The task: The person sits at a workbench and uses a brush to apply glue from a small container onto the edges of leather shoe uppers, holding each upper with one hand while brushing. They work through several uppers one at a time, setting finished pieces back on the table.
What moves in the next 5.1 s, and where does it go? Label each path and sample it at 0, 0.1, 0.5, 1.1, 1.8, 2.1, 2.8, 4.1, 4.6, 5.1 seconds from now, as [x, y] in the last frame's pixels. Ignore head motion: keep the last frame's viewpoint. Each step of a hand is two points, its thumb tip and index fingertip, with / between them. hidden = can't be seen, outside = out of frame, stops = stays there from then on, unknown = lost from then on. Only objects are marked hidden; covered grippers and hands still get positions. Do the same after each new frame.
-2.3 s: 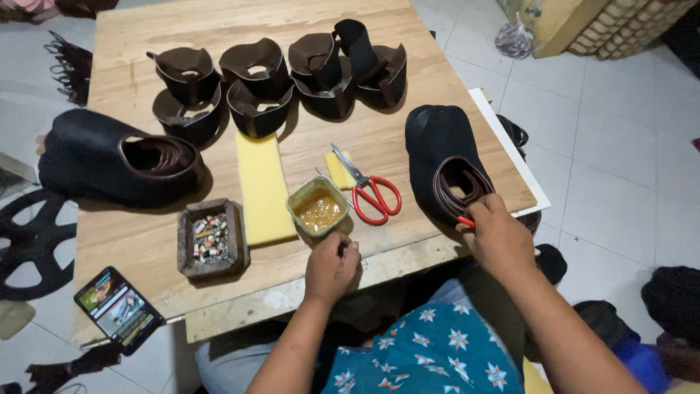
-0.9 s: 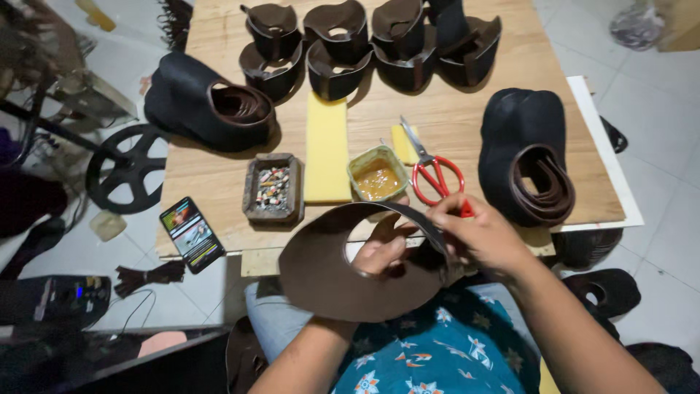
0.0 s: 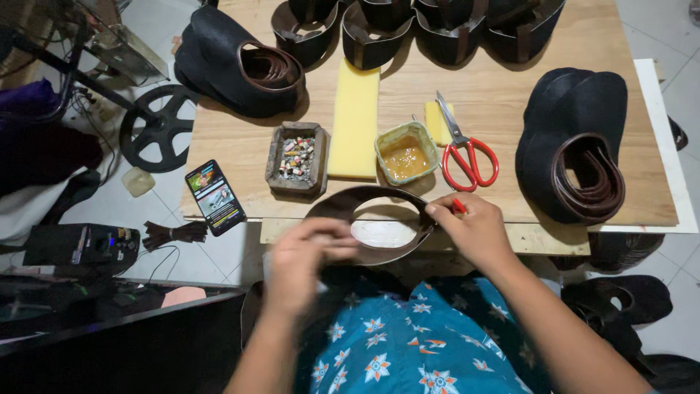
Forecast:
red-handled glue brush: [458, 207] [450, 204] [439, 203] [459, 149] [418, 141] [455, 174] [413, 200] [402, 209] [430, 148] [395, 209]
brown-lined leather shoe upper: [366, 222] [349, 226] [343, 232] [360, 234] [357, 234] [359, 235] [358, 235] [345, 231] [346, 222] [342, 222]
left hand: [320, 242]/[333, 233] [380, 235]/[387, 224] [408, 206]/[404, 203] [393, 218]/[396, 211] [390, 222]/[394, 207] [391, 222]/[394, 210] [392, 225]/[394, 211] [366, 218]/[370, 212] [365, 213]/[371, 201] [367, 214]/[372, 205]
right hand: [433, 210]/[437, 208] [425, 209]/[427, 209] [418, 213]/[421, 215] [466, 129]/[455, 132] [415, 145]/[420, 136] [462, 158]/[459, 155] [419, 201]/[417, 195] [402, 210]/[401, 206] [427, 147]/[432, 143] [388, 215]/[387, 200]

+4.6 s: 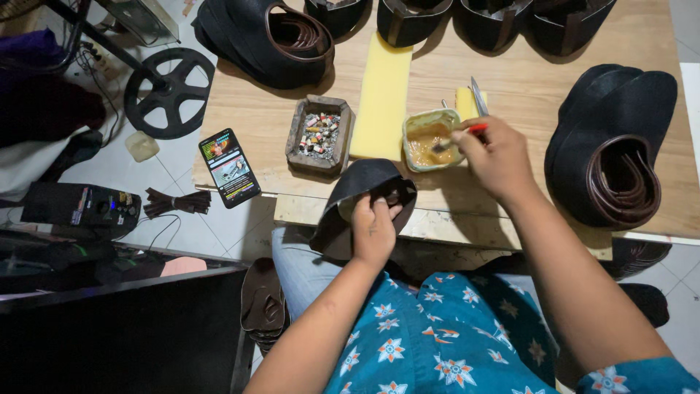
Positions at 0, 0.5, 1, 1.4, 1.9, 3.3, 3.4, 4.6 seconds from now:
red-handled glue brush: [459, 137] [419, 197] [417, 192] [411, 188] [475, 140] [394, 178] [393, 177] [386, 188]
left hand: [381, 199]/[389, 187] [382, 200]/[388, 192] [380, 199]/[379, 197] [380, 198]/[383, 188] [382, 199]/[382, 196] [381, 197]/[383, 182] [381, 197]/[380, 185] [348, 181]/[351, 185]
right hand: [457, 135]/[461, 132] [410, 202]/[411, 187] [419, 203]/[419, 189] [416, 200]/[414, 188] [475, 147]/[475, 143] [402, 182]/[396, 177] [401, 182]/[396, 176] [394, 196]/[392, 188]

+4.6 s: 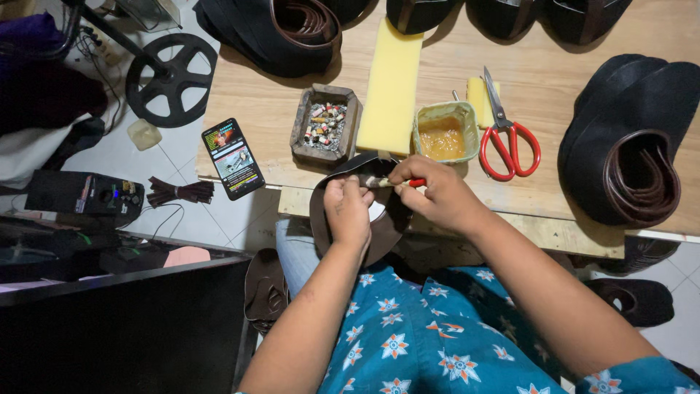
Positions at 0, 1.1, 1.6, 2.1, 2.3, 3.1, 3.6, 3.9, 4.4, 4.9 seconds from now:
red-handled glue brush: [394, 182] [467, 161] [455, 201] [467, 122] [457, 128] [406, 214] [407, 225] [432, 222] [436, 221] [415, 236]
brown-lined leather shoe upper: [359, 206] [360, 212] [355, 128] [353, 132] [353, 138] [419, 140] [418, 147] [399, 150] [419, 173] [405, 157]
left hand: [354, 174]/[357, 177] [359, 233]/[364, 225] [414, 208]/[378, 181] [357, 211]/[345, 187] [358, 215]/[345, 194] [377, 205]/[365, 193] [374, 201]/[364, 194] [363, 201]/[351, 197] [384, 212]/[370, 207] [377, 221]/[349, 207]
right hand: [401, 190]/[399, 182] [445, 165]/[448, 165] [428, 204]/[430, 199] [463, 127]/[466, 117] [446, 135]/[447, 123] [400, 222]/[403, 211] [400, 232]/[404, 220] [426, 223]/[431, 217] [428, 220]/[434, 217] [411, 242]/[418, 232]

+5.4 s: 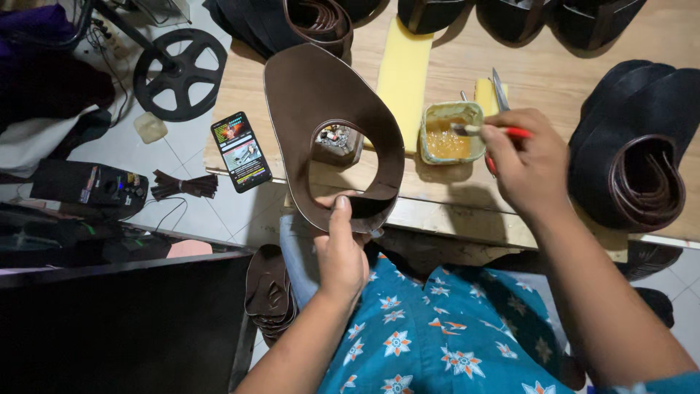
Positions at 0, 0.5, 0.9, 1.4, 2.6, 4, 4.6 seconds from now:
red-handled glue brush: [490, 131] [505, 142] [406, 224] [430, 230] [427, 241] [446, 208] [550, 197]
brown-lined leather shoe upper: [334, 134] [336, 134] [392, 131] [384, 142] [395, 150] [393, 155] [414, 157]
left hand: [339, 206]/[347, 196] [345, 202]/[351, 194] [367, 210]/[367, 199] [341, 212]/[366, 207] [354, 213]/[380, 213] [400, 246]/[370, 213] [392, 247]/[377, 208]
right hand: [493, 134]/[493, 130] [516, 142]/[511, 134] [400, 239]/[398, 222] [445, 226]/[436, 219] [426, 251]/[427, 244] [449, 222]/[448, 205] [516, 203]/[508, 175]

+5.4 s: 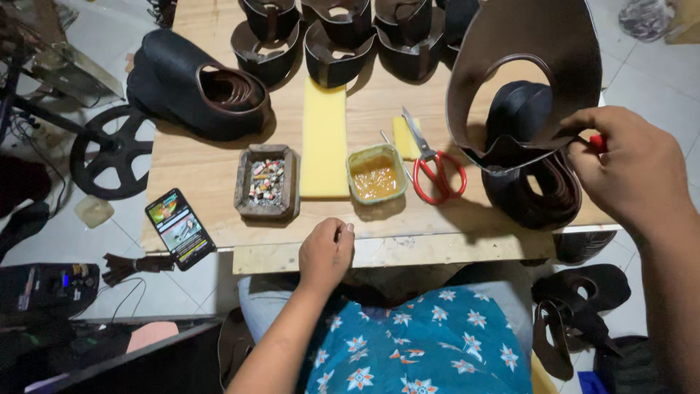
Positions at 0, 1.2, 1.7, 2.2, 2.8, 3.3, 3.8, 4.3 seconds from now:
red-handled glue brush: [596, 142] [566, 209] [543, 226] [639, 247] [334, 138] [392, 149] [354, 149] [319, 149]
brown-lined leather shoe upper: [523, 74] [466, 83] stops
stack of black shoe uppers: [530, 159] [530, 159] [533, 153] [610, 171] [264, 99] [269, 106] [273, 110] [272, 113]
left hand: [350, 226]/[343, 231] [353, 233]/[344, 237] [351, 234]/[342, 237] [356, 234]/[349, 235] [361, 233]/[353, 232] [361, 235]/[354, 236] [350, 241]/[346, 240] [348, 234]/[339, 232]
right hand: [574, 146]/[574, 126] [537, 210]/[550, 208] [515, 234]/[541, 196] [573, 236]/[613, 222] [334, 154]/[317, 118] [336, 163]/[329, 152] [314, 154]/[315, 147] [321, 145]/[321, 133]

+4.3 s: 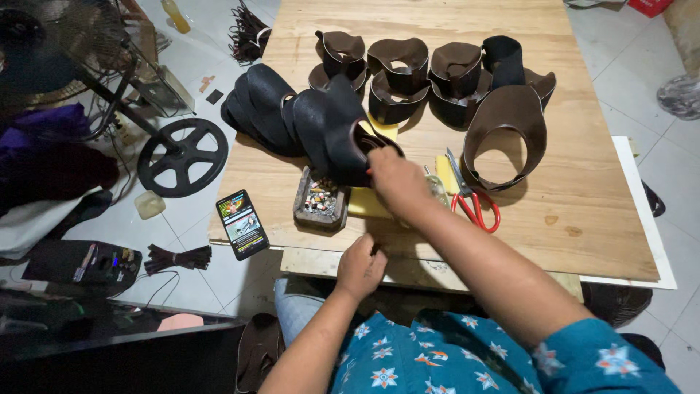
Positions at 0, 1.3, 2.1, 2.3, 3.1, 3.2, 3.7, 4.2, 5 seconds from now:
red-handled glue brush: [371, 172] [446, 280] [445, 275] [436, 270] [430, 249] [431, 248] [469, 201] [429, 199] [441, 219]
brown-lined leather shoe upper: [339, 123] [353, 253] [335, 328] [358, 338] [354, 279] [354, 280] [355, 275] [354, 274] [358, 270]
left hand: [381, 252]/[373, 249] [347, 235]/[369, 232] [371, 274]/[369, 295] [381, 277]/[376, 260] [402, 257]/[396, 255] [397, 259]/[393, 255] [379, 261]/[379, 250] [377, 262]/[377, 252] [379, 254]/[368, 257]
right hand: [373, 169]/[374, 159] [416, 296]/[409, 289] [422, 274]/[419, 264] [410, 273]/[410, 268] [411, 251]/[409, 259] [411, 248]/[410, 257] [472, 176]/[460, 181] [423, 196]/[428, 195] [447, 222]/[443, 213]

